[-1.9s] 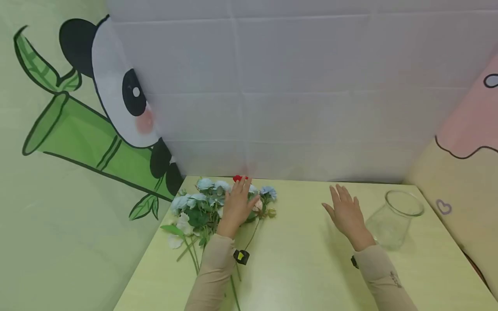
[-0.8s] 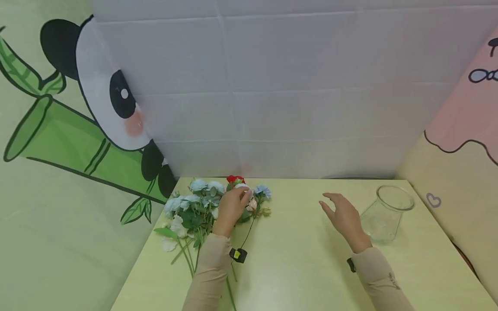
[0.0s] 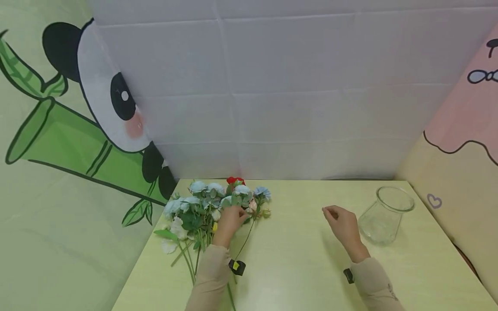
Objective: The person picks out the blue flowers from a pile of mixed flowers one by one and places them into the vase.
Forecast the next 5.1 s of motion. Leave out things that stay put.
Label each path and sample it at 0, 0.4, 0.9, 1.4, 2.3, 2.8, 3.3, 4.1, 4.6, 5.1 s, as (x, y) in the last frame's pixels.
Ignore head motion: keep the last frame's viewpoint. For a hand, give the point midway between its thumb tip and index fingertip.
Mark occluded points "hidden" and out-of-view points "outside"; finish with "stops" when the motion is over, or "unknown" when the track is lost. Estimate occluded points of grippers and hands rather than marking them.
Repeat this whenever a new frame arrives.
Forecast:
blue carnation: (263, 194) (263, 194) (263, 194) (263, 194) (269, 191) (273, 175) (267, 158) (264, 148) (252, 148) (272, 153)
left hand: (241, 217) (240, 230) (243, 236) (246, 232) (245, 227) (250, 219) (252, 209) (262, 208) (267, 209) (276, 216)
right hand: (315, 209) (313, 218) (310, 228) (307, 236) (310, 238) (310, 238) (309, 238) (304, 235) (298, 227) (288, 215)

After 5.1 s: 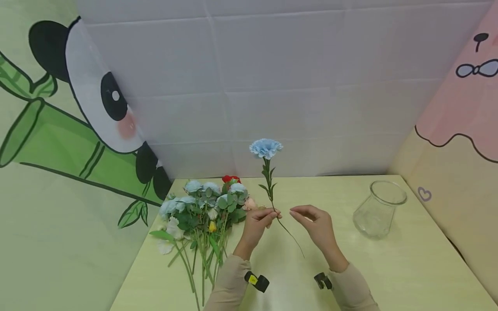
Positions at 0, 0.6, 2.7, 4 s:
blue carnation: (266, 150) (283, 156) (337, 217) hidden
left hand: (271, 213) (277, 217) (239, 223) (242, 226)
right hand: (284, 211) (274, 210) (328, 201) unknown

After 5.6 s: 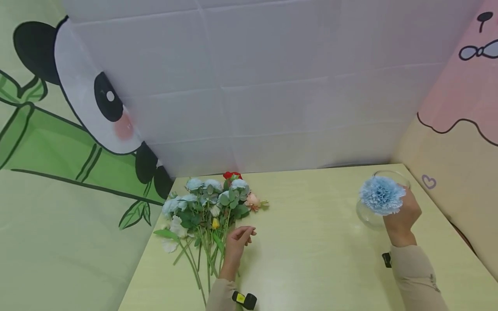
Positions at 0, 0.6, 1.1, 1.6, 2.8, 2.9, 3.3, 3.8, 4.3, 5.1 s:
blue carnation: (382, 196) (383, 199) (388, 193) (380, 186) (399, 212) stops
left hand: (247, 228) (248, 229) (247, 229) (247, 229) (239, 230) (236, 230) (222, 227) (216, 230) (215, 238) (221, 246)
right hand: (384, 189) (382, 193) (381, 192) (383, 187) (363, 209) (351, 215) (338, 220) (318, 222) (318, 224) (317, 226)

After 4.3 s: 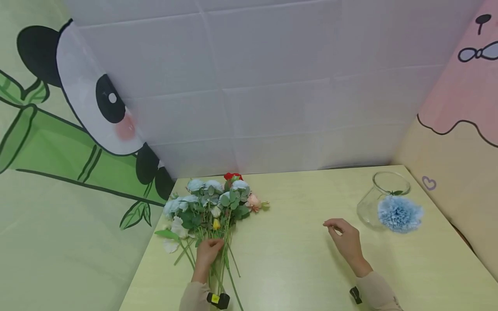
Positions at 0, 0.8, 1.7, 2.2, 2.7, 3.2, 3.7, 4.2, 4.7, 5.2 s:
light blue peony sprig: (233, 194) (232, 196) (232, 183) (223, 172) (233, 169) (247, 166) (256, 170) (277, 170) (293, 172) (308, 178)
left hand: (216, 239) (221, 246) (225, 232) (227, 226) (233, 222) (241, 220) (249, 224) (265, 227) (275, 227) (281, 230)
right hand: (319, 224) (318, 227) (321, 226) (320, 226) (319, 224) (317, 221) (316, 220) (307, 211) (305, 199) (303, 199)

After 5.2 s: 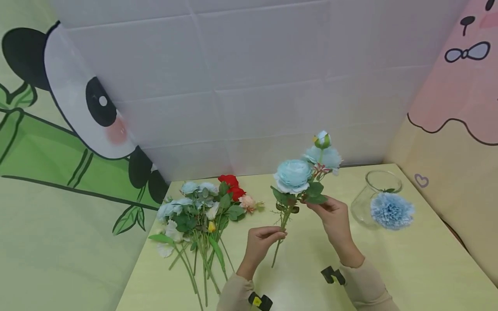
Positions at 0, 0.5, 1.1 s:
light blue peony sprig: (302, 179) (305, 182) (311, 188)

